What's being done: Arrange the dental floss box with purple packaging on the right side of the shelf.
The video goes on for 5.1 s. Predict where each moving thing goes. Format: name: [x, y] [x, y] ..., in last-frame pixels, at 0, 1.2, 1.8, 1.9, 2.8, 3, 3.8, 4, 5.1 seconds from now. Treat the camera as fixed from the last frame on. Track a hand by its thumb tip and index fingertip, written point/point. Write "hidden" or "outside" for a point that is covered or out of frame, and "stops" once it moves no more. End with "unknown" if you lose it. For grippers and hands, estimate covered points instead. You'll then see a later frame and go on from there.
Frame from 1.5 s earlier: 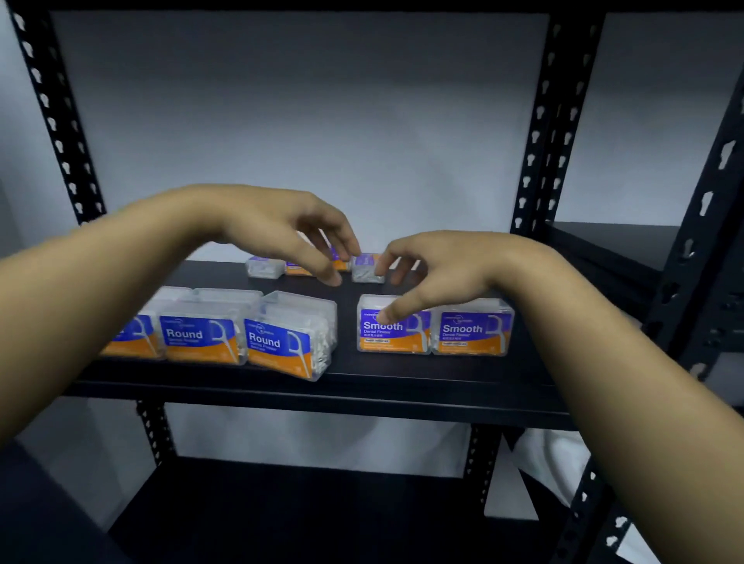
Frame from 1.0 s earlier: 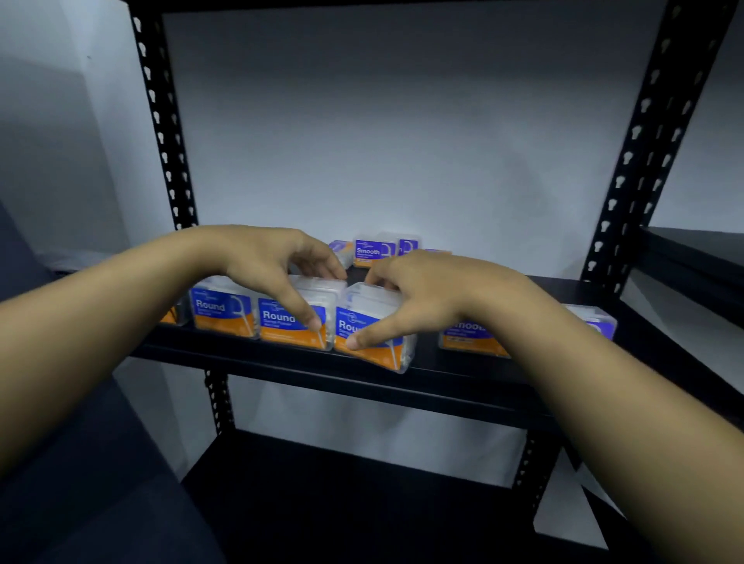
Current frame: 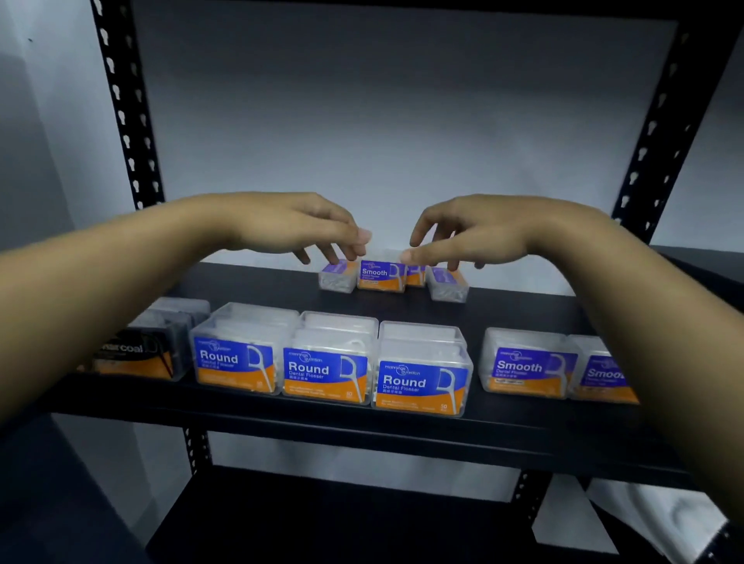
purple Smooth floss box: [338, 276] [318, 283] [315, 280] [315, 284] [393, 260] [432, 267] [503, 316] [504, 315] hidden
purple Smooth floss box: [381, 273] [379, 271] [378, 284] [378, 287] [490, 231] [541, 245] [707, 341] [713, 358] [705, 385]
left hand: [365, 239]/[362, 254] [342, 273]/[327, 262] [322, 303]/[346, 272] [322, 307]/[350, 270] [416, 280]/[415, 262] [456, 286]/[456, 269] [515, 329]/[521, 322] [543, 306]/[531, 292] [597, 383]/[582, 351]
right hand: [402, 259]/[412, 248] [377, 275]/[366, 246] [375, 297]/[356, 282] [375, 304]/[358, 290] [489, 260]/[471, 240] [542, 273]/[524, 252] [692, 369]/[658, 329] [699, 388]/[667, 346] [683, 420]/[643, 367]

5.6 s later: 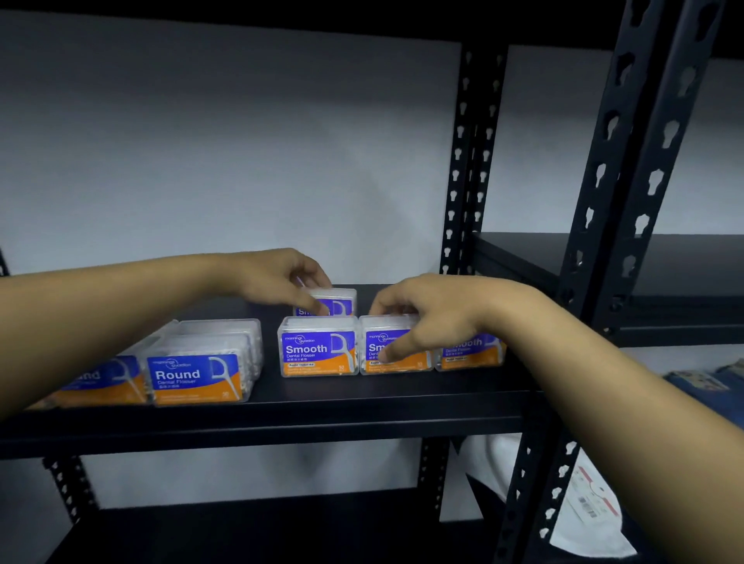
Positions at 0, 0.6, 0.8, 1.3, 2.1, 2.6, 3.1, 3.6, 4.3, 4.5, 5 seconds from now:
purple Smooth floss box: [262, 272] [262, 272] [262, 272] [262, 272] [245, 276] [239, 283] [242, 267] [288, 245] [382, 260] [387, 283] [388, 305]
purple Smooth floss box: [306, 284] [306, 284] [306, 284] [306, 284] [306, 281] [300, 287] [315, 265] [376, 241] [458, 258] [457, 279] [454, 305]
left hand: [323, 308]/[329, 292] [283, 235]/[278, 225] [248, 247]/[249, 226] [243, 262]/[250, 240] [235, 270]/[251, 256] [249, 294]/[252, 271] [255, 282]/[256, 268] [301, 260]/[312, 246] [397, 270]/[402, 255] [402, 294]/[406, 280] [389, 319]/[392, 300]
right hand: [379, 359]/[373, 328] [344, 254]/[348, 242] [317, 250]/[321, 235] [296, 273]/[325, 266] [318, 294]/[297, 268] [294, 304]/[281, 289] [307, 279]/[291, 265] [363, 261]/[351, 244] [450, 271]/[433, 246] [450, 293]/[433, 268] [440, 319]/[425, 304]

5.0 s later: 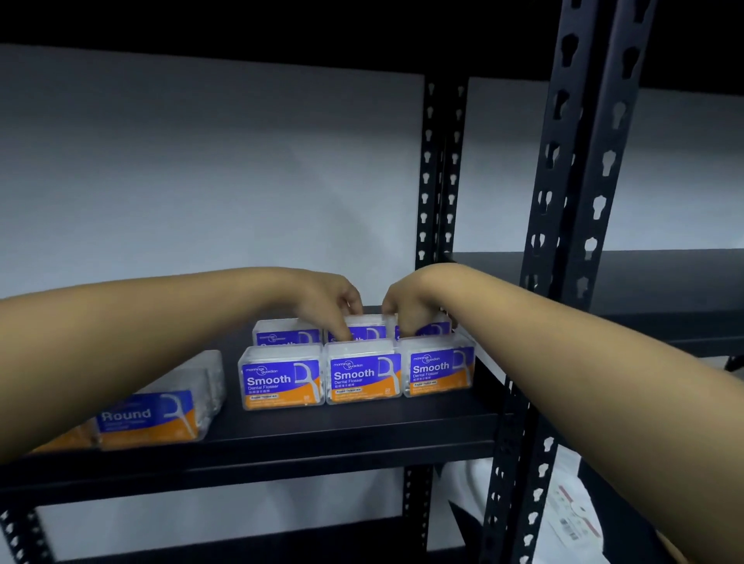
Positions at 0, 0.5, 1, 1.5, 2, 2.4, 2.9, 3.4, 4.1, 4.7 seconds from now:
purple Smooth floss box: [281, 378] [281, 378] [281, 378] [281, 378] [283, 391] [288, 400] [297, 408] [295, 414] [287, 414] [283, 408]
purple Smooth floss box: [364, 372] [364, 372] [364, 372] [364, 372] [365, 373] [366, 376] [368, 383] [369, 393] stops
purple Smooth floss box: [438, 365] [438, 365] [438, 365] [438, 365] [439, 373] [435, 387] [437, 397] [439, 404] [445, 406] [445, 404]
purple Smooth floss box: [358, 329] [362, 329] [363, 331] [362, 334] [364, 339] [364, 339] [367, 344] [369, 349] stops
left hand: [357, 343]/[361, 324] [319, 339]/[326, 325] [349, 330]/[344, 332] [354, 326]/[344, 341] [365, 330]/[347, 339] [358, 327]/[346, 337] [357, 328]/[335, 351] [357, 330]/[329, 359] [360, 329]/[330, 360] [357, 333]/[337, 354]
right hand: [409, 342]/[395, 327] [374, 319]/[377, 314] [372, 323]/[380, 326] [375, 324]/[378, 330] [366, 325]/[362, 331] [367, 324]/[383, 340] [378, 327]/[400, 350] [381, 329]/[401, 353] stops

